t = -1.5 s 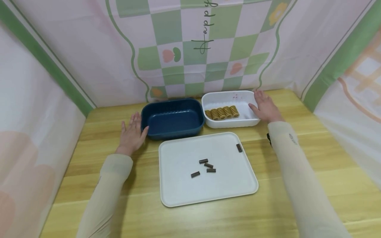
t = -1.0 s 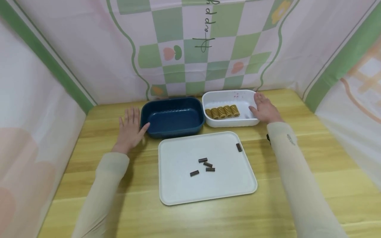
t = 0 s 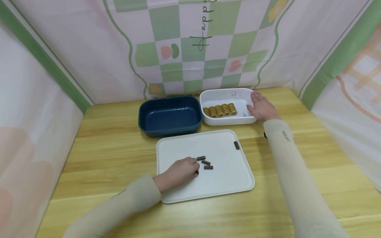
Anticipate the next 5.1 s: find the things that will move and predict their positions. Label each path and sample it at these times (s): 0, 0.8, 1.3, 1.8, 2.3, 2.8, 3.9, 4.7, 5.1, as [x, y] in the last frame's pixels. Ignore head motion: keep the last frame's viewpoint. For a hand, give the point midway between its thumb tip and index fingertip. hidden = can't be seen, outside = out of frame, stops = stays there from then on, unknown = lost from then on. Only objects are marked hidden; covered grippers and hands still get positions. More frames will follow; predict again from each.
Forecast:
small dark brown spring: [196, 173] [196, 172] [183, 140] [166, 119] hidden hidden [164, 121] stops
left hand: [204, 172] [205, 171] [194, 137] [176, 115] [165, 121] [166, 120] [214, 153] unknown

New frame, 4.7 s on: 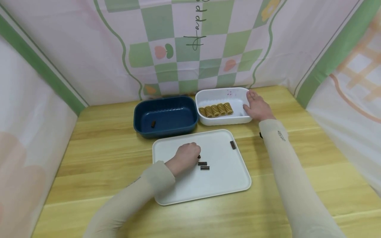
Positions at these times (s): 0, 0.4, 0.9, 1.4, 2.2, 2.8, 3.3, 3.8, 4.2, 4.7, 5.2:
small dark brown spring: hidden [199, 157] [199, 158] [198, 157] [197, 144] [168, 118] hidden hidden hidden hidden [155, 125]

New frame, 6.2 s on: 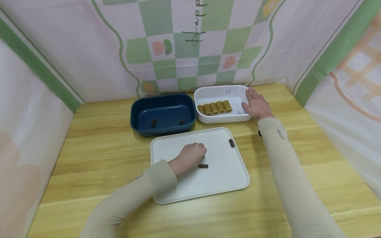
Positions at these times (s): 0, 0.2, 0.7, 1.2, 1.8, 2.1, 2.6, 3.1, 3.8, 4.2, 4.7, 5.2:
small dark brown spring: [203, 157] [202, 157] [199, 153] [190, 139] [174, 122] [164, 116] hidden hidden hidden [153, 124] stops
left hand: [209, 154] [207, 154] [210, 155] [200, 137] [182, 118] [174, 112] [160, 117] [160, 119] [183, 115] [211, 164] [211, 165] [214, 165]

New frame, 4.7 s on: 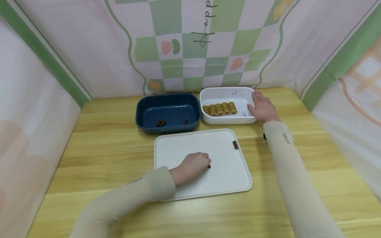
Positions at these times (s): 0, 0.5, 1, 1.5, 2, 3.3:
small dark brown spring: [208, 166] [208, 165] [206, 133] [199, 129] [184, 115] hidden
left hand: [214, 166] [217, 166] [215, 134] [207, 125] [192, 111] [167, 113]

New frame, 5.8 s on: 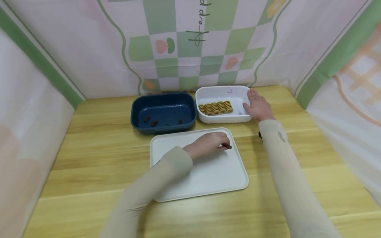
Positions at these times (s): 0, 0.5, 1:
small dark brown spring: [227, 146] [222, 143] [200, 127]
left hand: [236, 149] [230, 143] [209, 128]

